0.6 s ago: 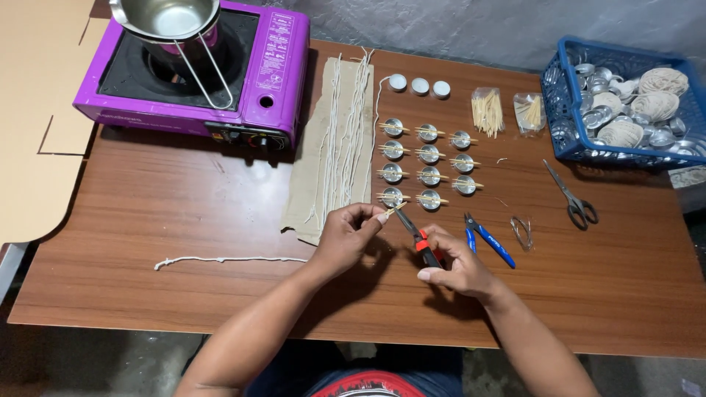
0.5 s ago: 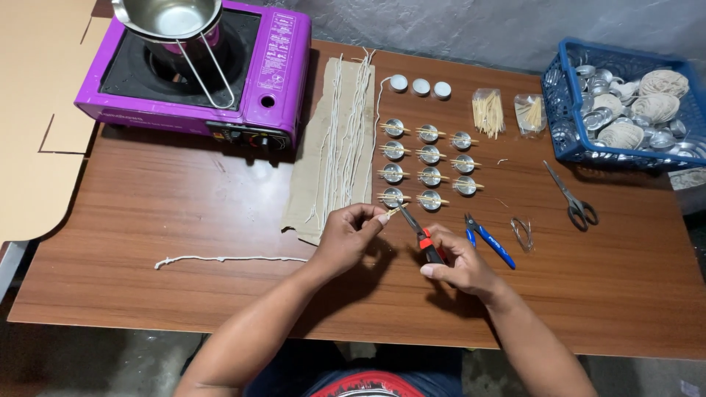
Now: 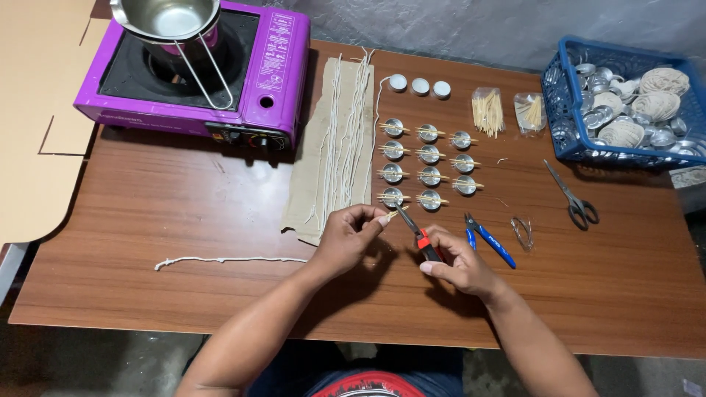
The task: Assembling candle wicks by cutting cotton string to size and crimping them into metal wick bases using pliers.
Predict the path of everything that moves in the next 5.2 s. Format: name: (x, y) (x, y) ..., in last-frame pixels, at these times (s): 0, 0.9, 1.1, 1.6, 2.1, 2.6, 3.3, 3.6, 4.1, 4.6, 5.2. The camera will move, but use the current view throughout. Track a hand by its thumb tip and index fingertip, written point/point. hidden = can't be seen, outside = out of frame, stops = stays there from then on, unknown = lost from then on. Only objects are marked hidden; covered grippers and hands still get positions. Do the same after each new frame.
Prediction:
red and black needle-nose pliers: (422, 238) (437, 265) (440, 267) (441, 269) (498, 228) (545, 212) (553, 214) stops
toothpick wick holder with short wick: (393, 214) (398, 252) (397, 260) (400, 260) (392, 250) (389, 239) (403, 255) (399, 258) (402, 260) stops
left hand: (385, 221)/(386, 218) (390, 256)/(390, 259) (390, 261)/(392, 262) (393, 264)/(396, 265) (383, 256)/(388, 255) (381, 247)/(381, 248) (399, 263)/(399, 261) (393, 267)/(392, 261) (397, 263)/(398, 259) (398, 265)/(399, 263) (395, 268)/(395, 265)
right hand: (420, 267)/(434, 264) (435, 298)/(444, 288) (440, 296)/(446, 289) (444, 299)/(447, 290) (500, 250)/(498, 254) (536, 230)/(546, 228) (435, 261)/(431, 244) (414, 253)/(410, 253) (418, 261)/(415, 261) (417, 263)/(415, 264) (416, 267)/(414, 267)

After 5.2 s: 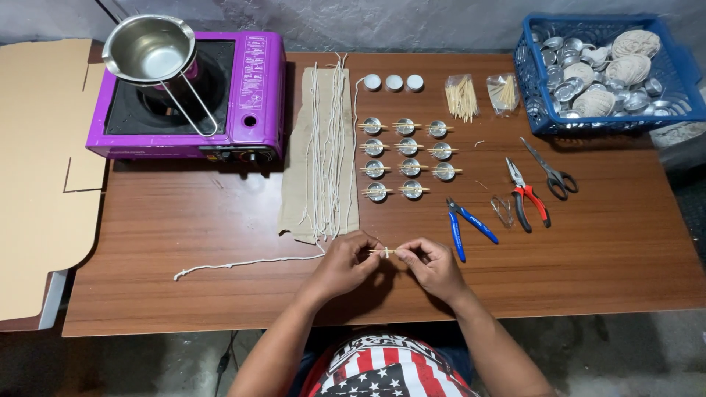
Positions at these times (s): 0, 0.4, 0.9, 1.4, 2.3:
toothpick wick holder with short wick: (386, 251) (385, 256) (383, 252) (357, 227) (359, 228)
left hand: (380, 256)/(380, 253) (379, 261)/(379, 257) (377, 255)/(378, 251) (351, 231)/(350, 230) (353, 232)/(352, 230)
right hand: (400, 252)/(398, 252) (399, 255)/(398, 257) (398, 252)/(397, 252) (544, 117)/(545, 111) (556, 99)/(548, 92)

